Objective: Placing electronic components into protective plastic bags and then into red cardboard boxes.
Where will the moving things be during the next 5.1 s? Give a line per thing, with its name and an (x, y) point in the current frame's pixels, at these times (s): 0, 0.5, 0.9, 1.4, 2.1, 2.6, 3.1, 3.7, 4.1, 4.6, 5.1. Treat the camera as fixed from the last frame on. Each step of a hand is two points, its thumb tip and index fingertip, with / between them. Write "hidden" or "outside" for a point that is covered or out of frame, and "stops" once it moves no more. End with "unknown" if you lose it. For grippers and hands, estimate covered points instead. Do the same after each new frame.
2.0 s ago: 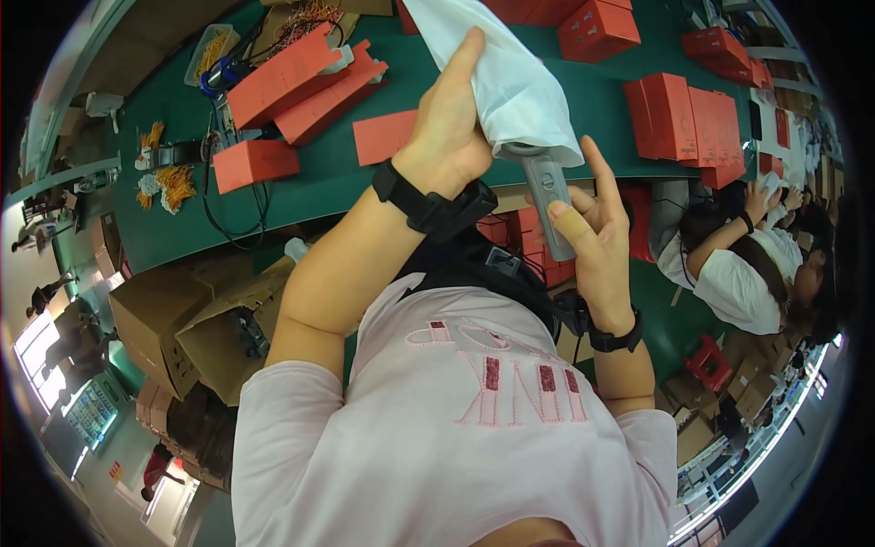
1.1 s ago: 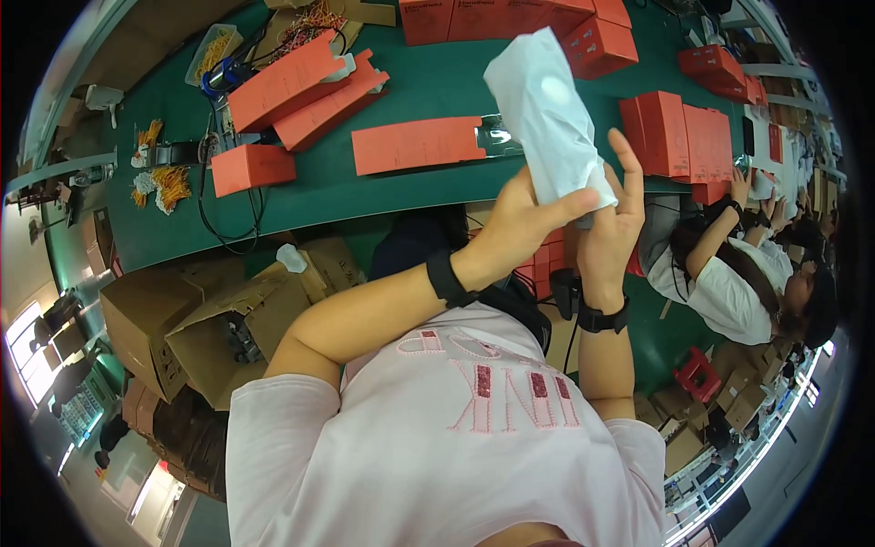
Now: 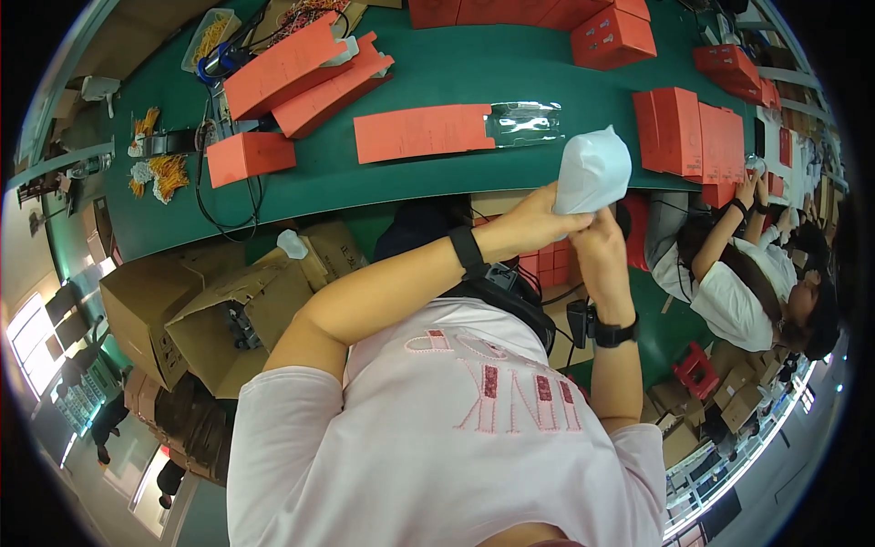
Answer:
white protective bag: (592, 171) (560, 138) (504, 137) (510, 129) (496, 140) (495, 139) (505, 111) (450, 120) (452, 137) (467, 141) hidden
red cardboard box: (422, 131) (415, 128) (417, 127) (420, 124) (415, 135) (423, 135) (463, 90) (450, 121) (475, 131) (501, 128) (522, 130)
clear plastic tray: (525, 124) (525, 124) (525, 124) (531, 101) (519, 117) (519, 127) (513, 61) (440, 75) (456, 90) (506, 104) (563, 109)
left hand: (594, 221)/(588, 191) (483, 157)/(478, 90) (476, 158)/(481, 95) (486, 158)/(495, 126) (466, 173)/(482, 118) (475, 169)/(487, 115) (506, 160)/(482, 100) (468, 151)/(430, 82) (476, 166)/(441, 105) (464, 171)/(500, 111) (487, 173)/(519, 110)
right hand: (579, 227)/(575, 192) (595, 168)/(586, 129) (546, 147)/(518, 119) (526, 137)/(537, 119) (505, 132)/(518, 122) (509, 134)/(500, 131) (511, 135)/(534, 98) (499, 115)/(487, 81) (487, 127)/(480, 109) (493, 148)/(499, 116) (539, 131)/(540, 104)

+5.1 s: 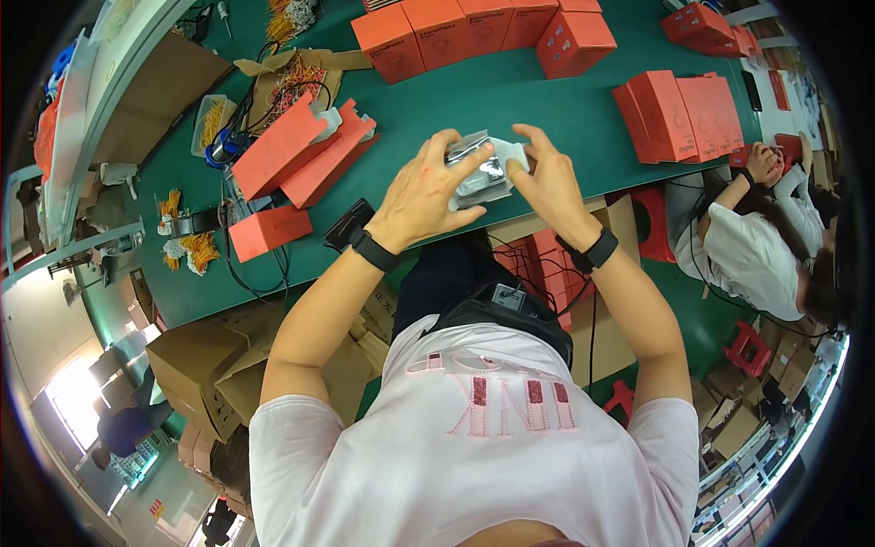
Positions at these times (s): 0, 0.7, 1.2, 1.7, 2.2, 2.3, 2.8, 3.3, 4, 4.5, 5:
red cardboard box: (481, 175) (478, 162) (477, 169) (481, 169) (483, 166) (483, 164) (482, 161) (488, 157) (526, 131) (591, 35) (587, 41)
left hand: (474, 214)/(488, 148) (487, 187)/(420, 128) (465, 160)/(475, 143) (478, 167)/(486, 126) (483, 178)/(475, 136) (487, 198)/(486, 146) (496, 200)/(481, 133) (494, 196)/(475, 131) (494, 88)/(505, 128) (434, 185)/(435, 185) (433, 200)/(394, 155)
right hand: (515, 162)/(511, 133) (519, 179)/(511, 147) (504, 176)/(507, 163) (513, 194)/(511, 185) (497, 159)/(518, 123) (499, 165)/(516, 127) (492, 172)/(497, 140) (480, 182)/(493, 137) (536, 178)/(541, 100) (528, 72)/(577, 39) (547, 212)/(578, 171)

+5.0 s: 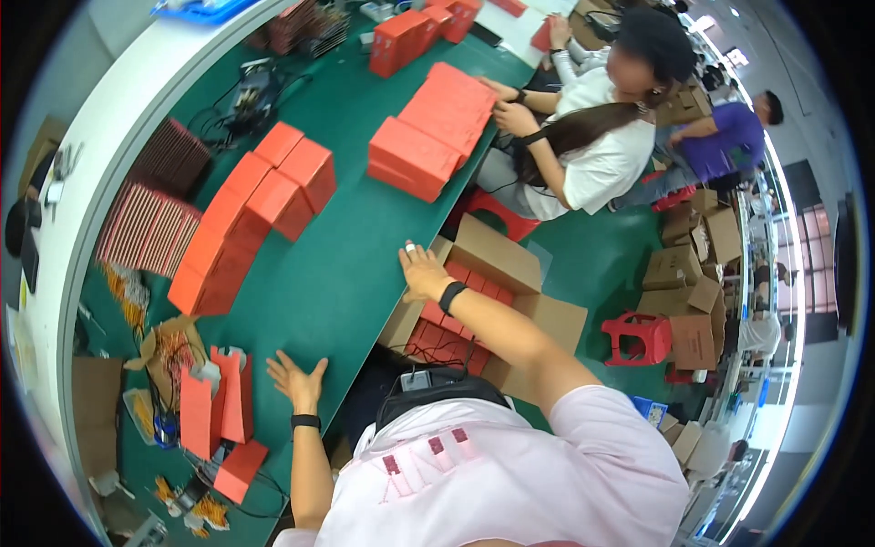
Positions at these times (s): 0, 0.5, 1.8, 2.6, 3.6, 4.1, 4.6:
red cardboard box: (241, 469) (241, 469) (241, 469) (241, 469) (241, 469) (241, 469) (283, 416)
left hand: (325, 363)/(274, 352) (343, 366)/(282, 338) unknown
right hand: (407, 300)/(403, 249) (410, 306)/(406, 251) (433, 298)/(410, 258) (435, 297)/(408, 259) (452, 271)/(425, 234) (439, 256)/(418, 228) (379, 350)/(336, 300)

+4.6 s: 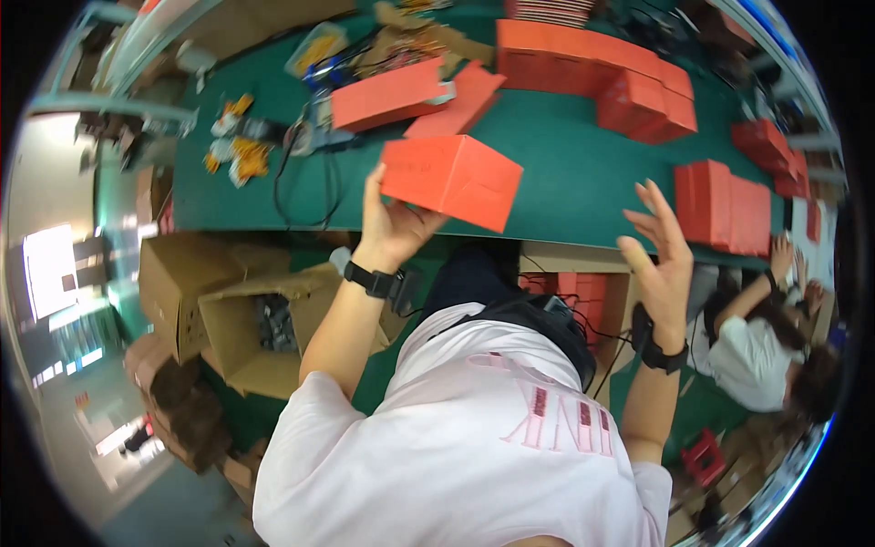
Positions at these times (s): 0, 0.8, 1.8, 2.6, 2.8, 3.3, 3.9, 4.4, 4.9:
red cardboard box: (451, 179) (549, 174) (551, 179) (554, 185) (558, 190) (545, 184) stops
left hand: (381, 162)/(420, 165) (500, 148)/(517, 153) (507, 174)/(514, 172) (550, 187)/(564, 162) (543, 178)/(553, 153) outside (545, 193)/(552, 172) (537, 176)/(550, 148) (534, 174)/(546, 147)
right hand: (624, 242)/(648, 184) (602, 205)/(612, 208) (577, 181)/(602, 163) (554, 199)/(570, 179) (556, 200)/(571, 181) (559, 190)/(576, 173) (550, 196)/(568, 179) (548, 199)/(568, 182) (547, 188)/(570, 183)

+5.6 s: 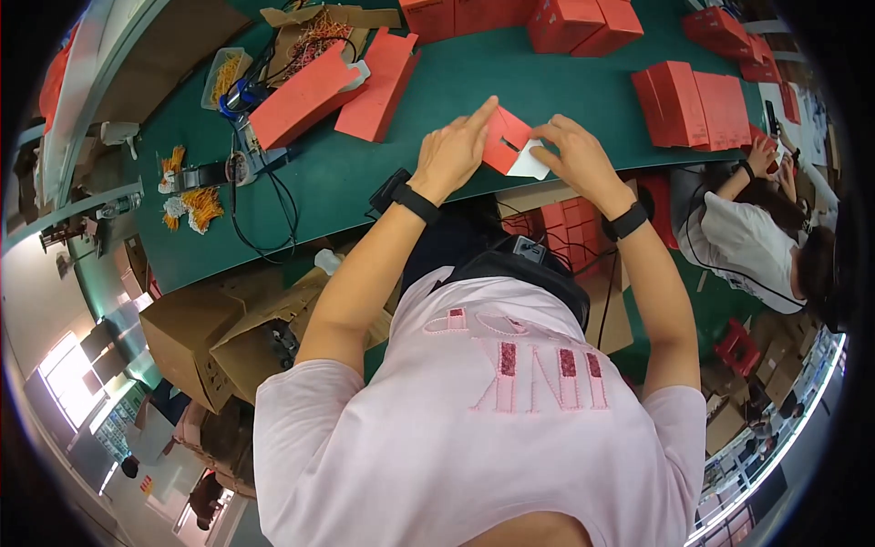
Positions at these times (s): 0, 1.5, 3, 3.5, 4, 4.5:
red cardboard box: (506, 142) (495, 156) (566, 178) (577, 171) (475, 140) (450, 141)
clear plastic tray: hidden (495, 161) (562, 152) (590, 162) (522, 128) (509, 130)
left hand: (486, 132)/(490, 97) (495, 203)/(460, 113) (543, 178)/(555, 142) (541, 168)/(558, 131) (472, 161)/(467, 114) (462, 171)/(453, 118)
right hand: (536, 151)/(537, 138) (512, 184)/(514, 138) (549, 160)/(551, 149) (597, 167)/(591, 170) (566, 117)/(552, 113) (531, 121)/(536, 118)

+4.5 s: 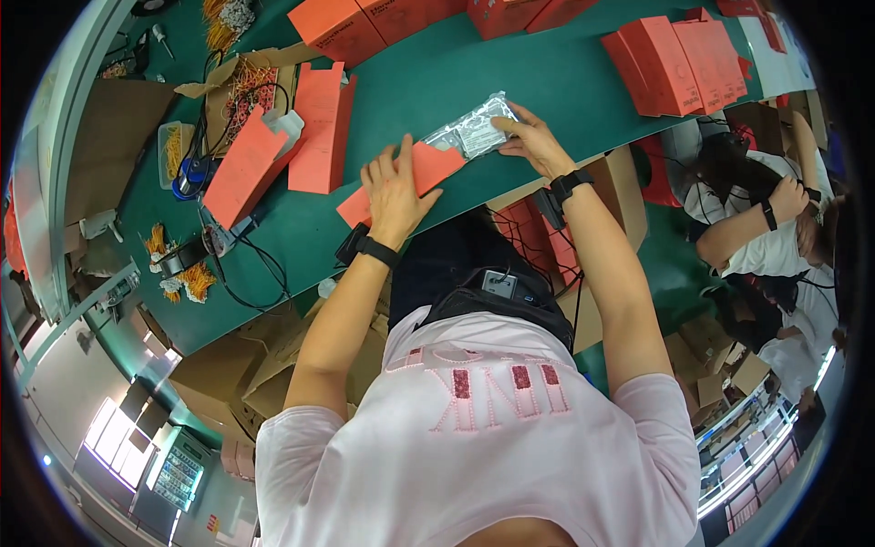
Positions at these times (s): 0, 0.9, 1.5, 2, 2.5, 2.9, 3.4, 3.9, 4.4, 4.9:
red cardboard box: (401, 183) (401, 161) (423, 166) (417, 162) (444, 158) (478, 205) stops
clear plastic tray: (473, 131) (507, 143) (515, 140) (518, 139) (518, 139) (518, 139) (518, 139) hidden hidden hidden
white protective bag with device: (480, 127) (505, 121) (509, 143) (526, 126) (527, 122) (583, 103) (576, 137) (639, 186) (616, 176) (636, 185)
left hand: (432, 190)/(407, 139) (468, 162)/(484, 115) (501, 179)/(490, 127) (488, 162)/(471, 113) (481, 162)/(464, 117) (525, 188)/(473, 101) (501, 71)/(516, 70) (563, 100)/(570, 103) (575, 110)/(577, 105) (606, 127)/(585, 96)
right hand: (495, 119)/(502, 108) (530, 101)/(527, 104) (530, 146)/(527, 131) (571, 115)/(554, 109) (589, 105)/(572, 107) (665, 117)/(642, 101) (714, 254)/(717, 239) (681, 265)/(695, 268) (649, 253)/(652, 230) (688, 257)/(689, 227)

